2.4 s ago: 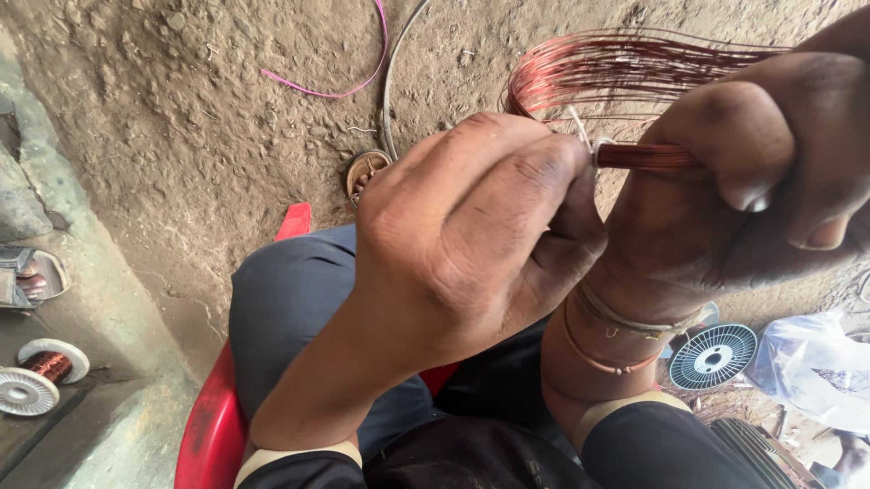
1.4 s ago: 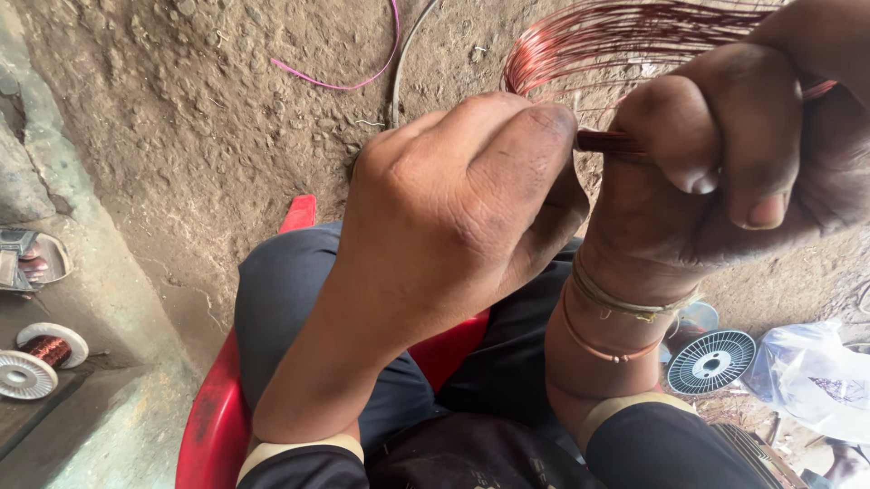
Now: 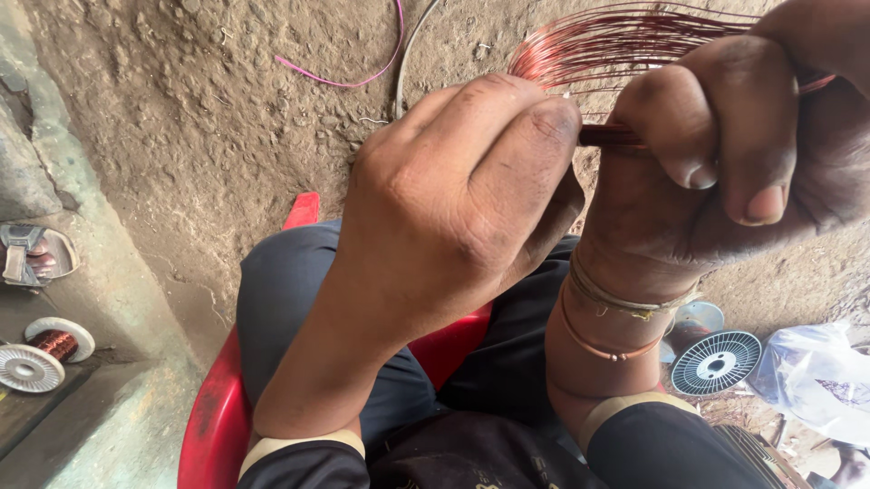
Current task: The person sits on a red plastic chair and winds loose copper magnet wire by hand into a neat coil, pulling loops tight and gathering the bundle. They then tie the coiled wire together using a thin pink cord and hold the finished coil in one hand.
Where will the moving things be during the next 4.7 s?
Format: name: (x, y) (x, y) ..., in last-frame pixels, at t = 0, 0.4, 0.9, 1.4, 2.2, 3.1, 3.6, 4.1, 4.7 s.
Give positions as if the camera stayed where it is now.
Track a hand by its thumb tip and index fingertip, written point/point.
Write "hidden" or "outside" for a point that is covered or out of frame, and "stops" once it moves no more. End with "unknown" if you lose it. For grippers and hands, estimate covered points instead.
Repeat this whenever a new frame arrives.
copper wire coil: (666, 75) (661, 75) (663, 77) (657, 60) outside outside outside outside (525, 11)
short white tie string: hidden (566, 132) (569, 139) (567, 127) outside outside outside hidden hidden
left hand: (560, 174)/(555, 128) (532, 166)/(520, 116) (500, 149)/(537, 91) (536, 139)/(550, 101) outside/(434, 12) outside/(433, 5) outside (526, 48)/outside outside
right hand: (836, 113)/(819, 152) (823, 115)/(814, 167) (838, 94)/(837, 135) (834, 81)/(831, 106) outside outside unknown

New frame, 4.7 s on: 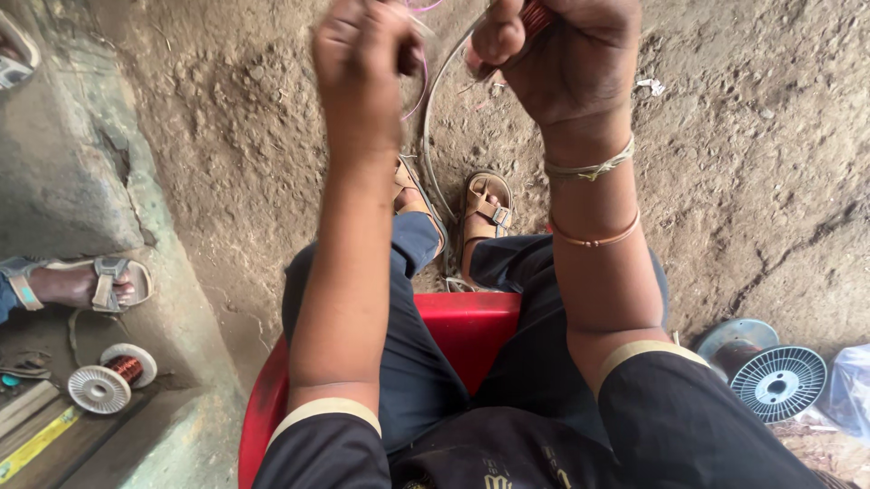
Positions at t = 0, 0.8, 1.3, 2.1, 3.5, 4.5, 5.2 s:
copper wire coil: (523, 27) (483, 45) (564, 83) (585, 52) (537, 68) stops
left hand: (389, 8)/(405, 32) outside outside/(387, 25) (464, 30)/(479, 50) outside outside outside
right hand: outside/(521, 24) (465, 58)/(443, 52) (601, 40)/(578, 37) (560, 80)/(538, 73) (495, 116)/(477, 118) (491, 121)/(473, 126) (485, 123)/(466, 125)

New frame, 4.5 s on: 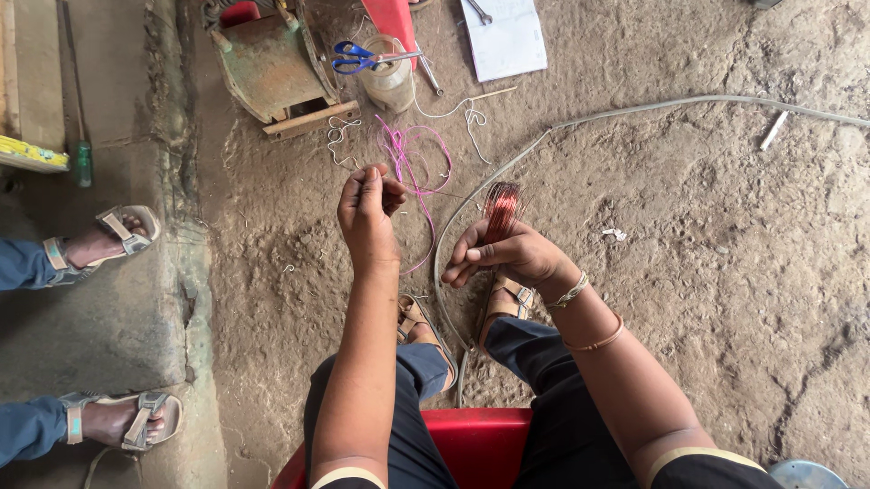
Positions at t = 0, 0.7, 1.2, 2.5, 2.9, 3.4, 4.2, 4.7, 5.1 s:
copper wire coil: (499, 217) (499, 221) (503, 215) (506, 212) (505, 211) (507, 210) (524, 200) (564, 199) (563, 198)
left hand: (371, 173)/(382, 170) (379, 173)/(389, 172) (383, 171)/(394, 173) (389, 173)/(400, 176) (390, 174)/(399, 178) (393, 174)/(403, 177) (406, 174)/(411, 170) (402, 176)/(412, 182) (405, 176)/(415, 182)
right hand: (472, 253)/(460, 258) (468, 255)/(455, 258) (474, 246)/(460, 249) (480, 238)/(467, 237) (477, 237)/(462, 238) (478, 235)/(465, 236) (499, 204)/(484, 209) (569, 165)/(545, 150) (567, 164)/(544, 151)

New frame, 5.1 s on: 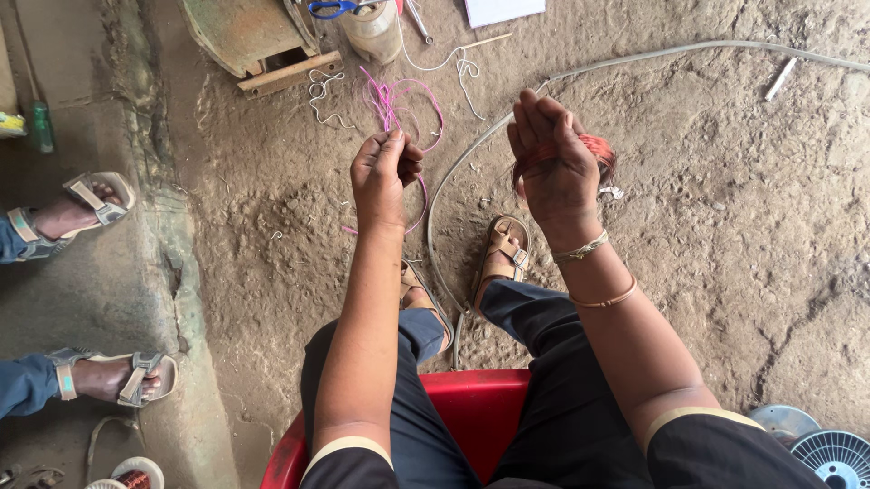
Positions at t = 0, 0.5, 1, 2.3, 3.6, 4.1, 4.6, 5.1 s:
right hand: (570, 118)/(545, 103) (578, 115)/(553, 99) (571, 120)/(550, 108) (573, 119)/(547, 100) (572, 124)/(555, 106) (571, 125)/(555, 112) (568, 123)/(551, 106) (564, 122)/(555, 120)

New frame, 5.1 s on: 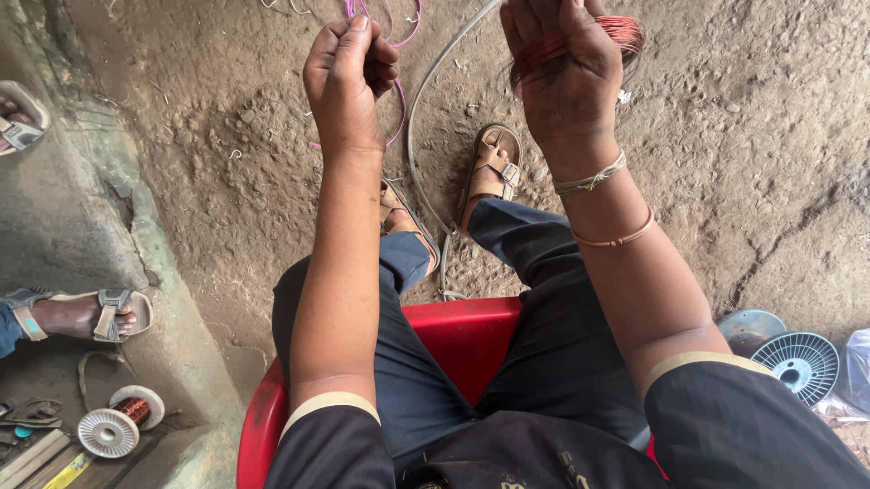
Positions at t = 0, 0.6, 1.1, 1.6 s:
right hand: (578, 0)/outside outside/(583, 13) outside/(580, 9) outside

